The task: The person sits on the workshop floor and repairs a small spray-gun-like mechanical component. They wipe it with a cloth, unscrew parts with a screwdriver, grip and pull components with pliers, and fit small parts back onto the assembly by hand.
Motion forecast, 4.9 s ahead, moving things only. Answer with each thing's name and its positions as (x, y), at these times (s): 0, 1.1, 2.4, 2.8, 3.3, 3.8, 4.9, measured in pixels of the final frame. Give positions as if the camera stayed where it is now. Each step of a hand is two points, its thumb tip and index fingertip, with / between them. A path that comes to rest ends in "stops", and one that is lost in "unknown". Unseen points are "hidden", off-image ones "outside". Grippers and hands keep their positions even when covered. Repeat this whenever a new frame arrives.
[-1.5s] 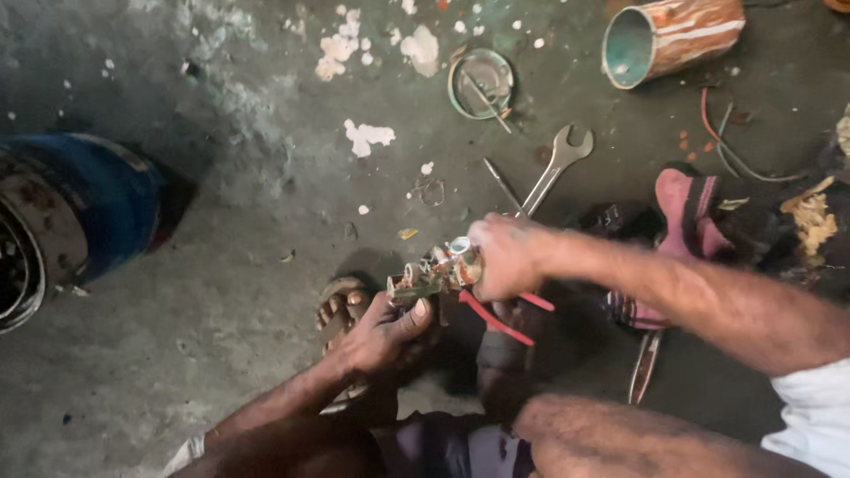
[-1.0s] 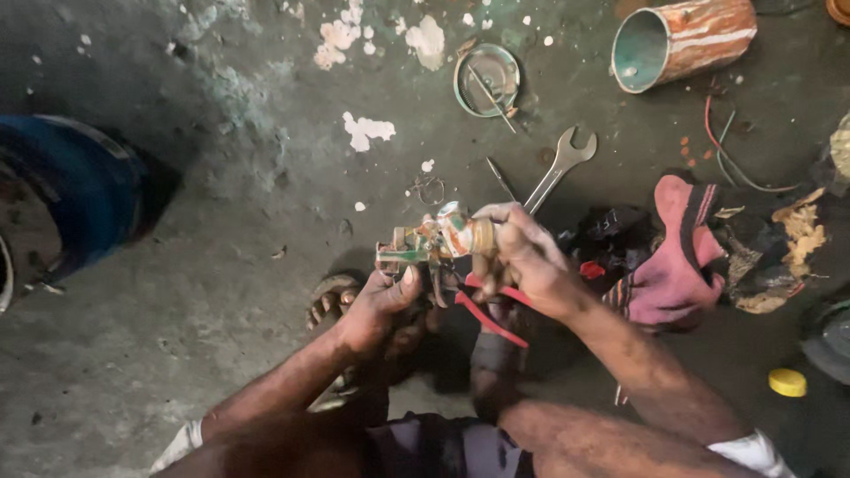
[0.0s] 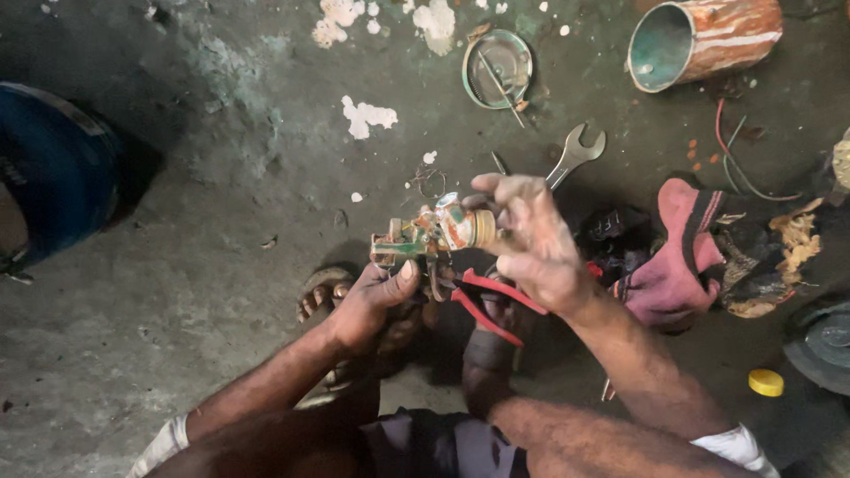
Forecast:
paint-stained spray gun body: (424, 239) (420, 210) (388, 189) (400, 216) (392, 232) (383, 237) (410, 237)
round brass nozzle cap: (485, 230) (477, 189) (499, 47) stops
red-handled pliers: (471, 292) (471, 292) (471, 292) (471, 292) (496, 278) (473, 307) (352, 319)
left hand: (410, 267)/(441, 275) (410, 236)/(435, 231) (374, 212)/(407, 235) (389, 245)/(414, 240) (388, 280)/(410, 275) (366, 291)/(402, 275) (408, 296)/(377, 233)
right hand: (510, 263)/(506, 206) (503, 202)/(475, 163) (506, 15)/outside (473, 283)/(476, 245) (491, 311)/(480, 284) (469, 335)/(476, 322) (478, 276)/(491, 238)

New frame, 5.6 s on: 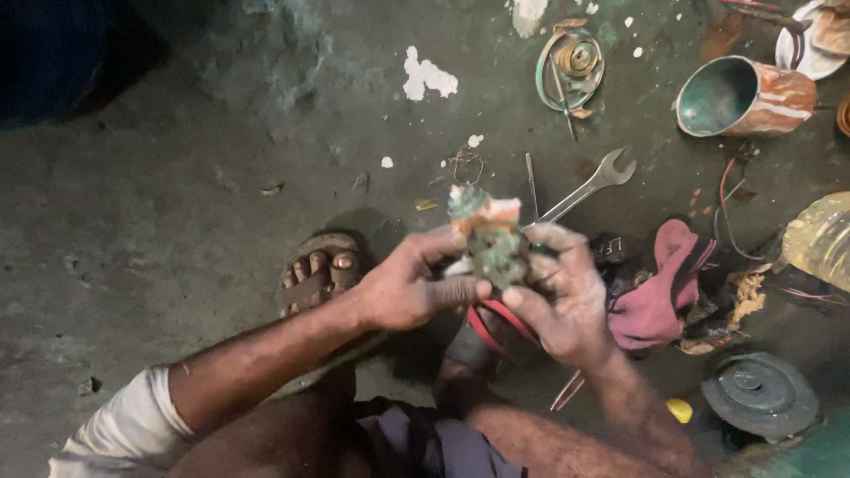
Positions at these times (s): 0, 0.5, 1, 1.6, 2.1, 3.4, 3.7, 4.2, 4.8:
paint-stained spray gun body: (493, 246) (476, 232) (471, 243) (476, 243) (486, 257) (464, 272) (457, 273) (424, 286) (448, 274)
left hand: (479, 288)/(497, 252) (483, 272)/(489, 246) (470, 294)/(480, 265) (475, 297)/(482, 263) (482, 302)/(498, 276) (430, 274)/(463, 282) (414, 278)/(447, 283) (375, 281)/(415, 293) (399, 275)/(434, 282)
right hand: (510, 294)/(530, 240) (497, 256)/(498, 244) (486, 294)/(471, 270) (487, 289)/(484, 268) (580, 270)/(593, 261) (496, 301)/(495, 282) (499, 302)/(494, 281) (481, 312)/(487, 289) (501, 296)/(510, 280)

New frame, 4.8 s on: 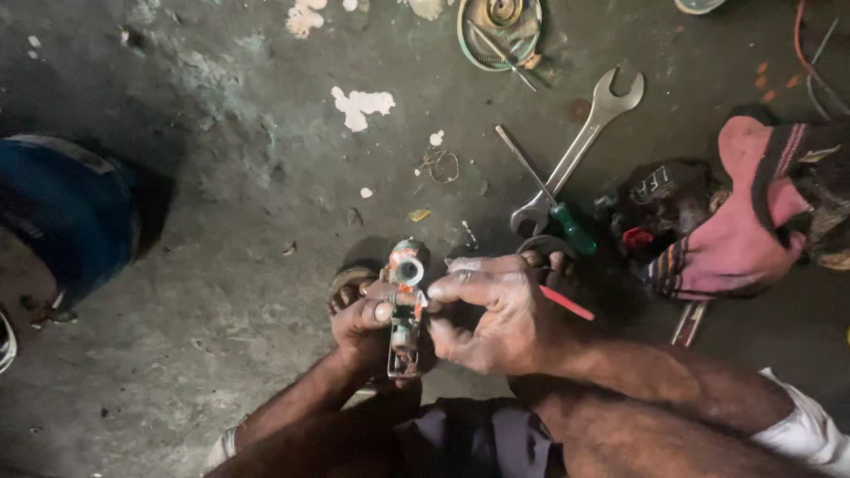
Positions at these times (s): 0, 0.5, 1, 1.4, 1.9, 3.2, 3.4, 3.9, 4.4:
paint-stained spray gun body: (406, 303) (387, 284) (382, 244) (375, 233) (355, 223) (372, 250) (377, 249) (384, 254) (393, 273)
green-handled screwdriver: (552, 202) (552, 202) (552, 202) (552, 202) (552, 202) (550, 298) (556, 300) (549, 324) (556, 335)
left hand: (375, 311)/(424, 301) (379, 372)/(410, 295) (410, 293)/(396, 273) (397, 271)/(399, 253) (368, 259)/(370, 231) (377, 296)/(364, 251) (387, 300)/(371, 257) (403, 309)/(377, 272) (415, 328)/(384, 289)
right hand: (437, 321)/(437, 305) (491, 241)/(489, 229) (501, 99)/(485, 80) (512, 60)/(498, 55) (517, 21)/outside (594, 326)/(595, 296) (603, 330)/(607, 300) (599, 364)/(599, 316) (617, 363)/(588, 337)

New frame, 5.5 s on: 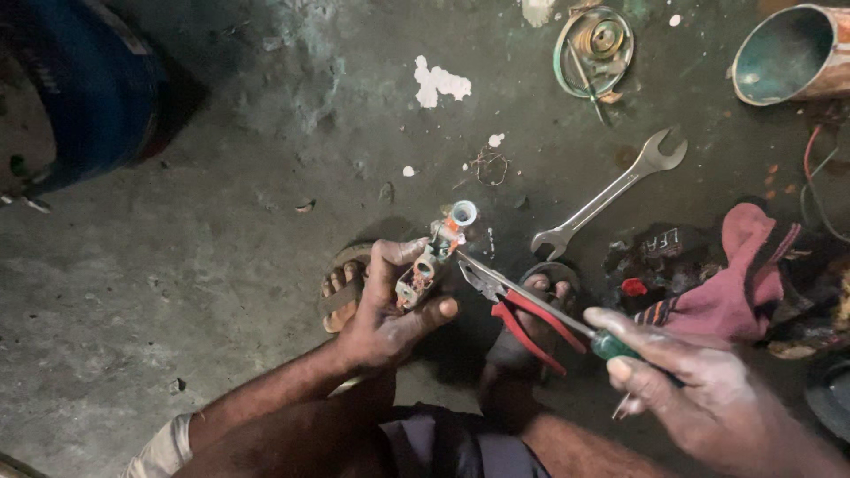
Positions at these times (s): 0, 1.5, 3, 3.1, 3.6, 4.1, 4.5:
paint-stained spray gun body: (440, 248) (487, 245) (538, 258) (539, 244) (527, 271) (515, 264) (467, 257)
green-handled screwdriver: (582, 331) (604, 274) (599, 335) (654, 387) (751, 448) (791, 315) (604, 276)
left hand: (448, 308)/(424, 260) (486, 303)/(454, 241) (533, 309)/(525, 278) (533, 310)/(523, 280) (523, 319)/(511, 289) (514, 325)/(516, 293) (488, 332)/(476, 283)
right hand: (626, 374)/(603, 322) (600, 319)/(595, 281) (559, 348)/(545, 336) (545, 325)/(534, 321) (609, 404)/(586, 402) (763, 289)/(726, 320) (588, 294)/(590, 275)

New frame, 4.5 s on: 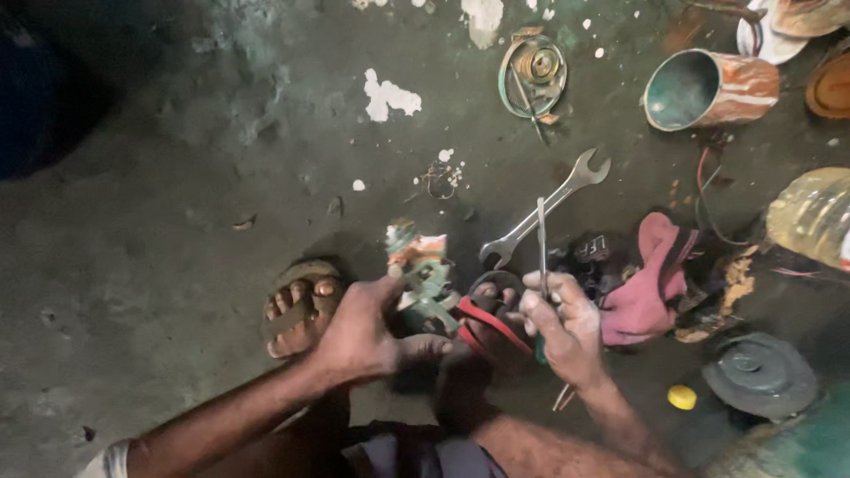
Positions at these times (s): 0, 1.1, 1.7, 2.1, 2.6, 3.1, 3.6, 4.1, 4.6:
paint-stained spray gun body: (422, 272) (373, 248) (377, 249) (376, 245) (382, 253) (386, 267) (390, 286) (384, 320) (315, 251)
red-handled pliers: (470, 317) (460, 305) (495, 328) (493, 320) (471, 303) (474, 318) (478, 338) (479, 381) (495, 316)
green-handled screwdriver: (543, 281) (522, 240) stops
left hand: (446, 345)/(432, 297) (334, 289)/(371, 276) (334, 284)/(375, 275) (329, 315)/(394, 280) (349, 331)/(387, 305) (370, 356)/(386, 311) (382, 375)/(382, 332) (375, 409)/(390, 344) (263, 350)/(338, 311)
right hand: (531, 300)/(532, 282) (471, 327)/(479, 293) (526, 393)/(487, 344) (523, 372)/(496, 328) (512, 360)/(496, 331) (513, 376)/(502, 345) (508, 390)/(516, 367) (529, 427)/(531, 393) (520, 357)/(516, 344)

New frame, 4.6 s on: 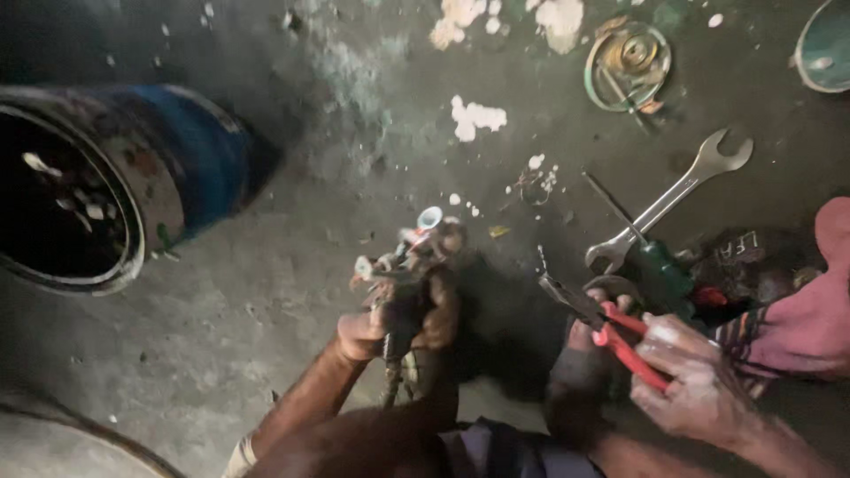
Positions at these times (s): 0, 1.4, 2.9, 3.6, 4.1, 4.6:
paint-stained spray gun body: (409, 259) (462, 289) (410, 310) (454, 328) (494, 312) (506, 322)
red-handled pliers: (606, 324) (592, 331) (629, 366) (596, 299) (597, 291) (597, 291)
left hand: (369, 341)/(432, 312) (454, 349)/(490, 314) (428, 410)/(434, 352) (468, 422)/(475, 349) (496, 369)/(500, 338) (500, 376)/(515, 340)
right hand: (640, 371)/(633, 356) (632, 373)/(624, 349) (669, 432)/(649, 402) (605, 346)/(610, 331) (505, 388)/(506, 311) (524, 396)/(509, 297)

